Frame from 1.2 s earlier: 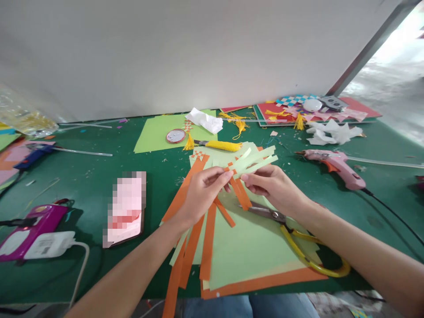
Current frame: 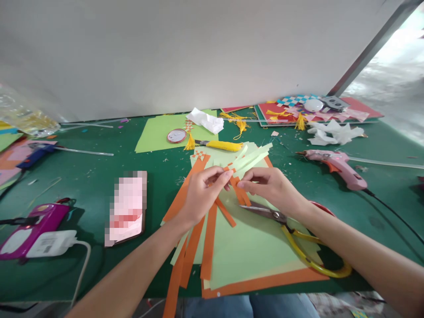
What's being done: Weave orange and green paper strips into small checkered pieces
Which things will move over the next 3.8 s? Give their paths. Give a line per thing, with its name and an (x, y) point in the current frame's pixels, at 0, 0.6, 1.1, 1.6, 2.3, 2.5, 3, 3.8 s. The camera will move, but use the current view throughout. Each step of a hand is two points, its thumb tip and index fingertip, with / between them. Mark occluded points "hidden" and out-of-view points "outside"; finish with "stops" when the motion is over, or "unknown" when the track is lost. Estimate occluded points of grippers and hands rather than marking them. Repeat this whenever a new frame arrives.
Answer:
woven bunch of orange and green paper strips: (235, 172) (236, 174) (242, 178) (243, 179) (244, 181) (242, 187) (240, 176) (240, 180)
left hand: (233, 172)/(232, 185) (233, 174)/(231, 187) (238, 181)/(235, 192) (239, 185)/(238, 189) (234, 178)/(234, 192) (237, 179)/(238, 195) (235, 178)/(233, 183) (237, 180)/(236, 186)
right hand: (237, 183)/(242, 190) (237, 188)/(240, 192) (243, 183)/(238, 176) (246, 179)/(247, 178) (244, 183)/(247, 181) (247, 191)/(244, 189) (251, 175)/(248, 156) (247, 176)/(252, 185)

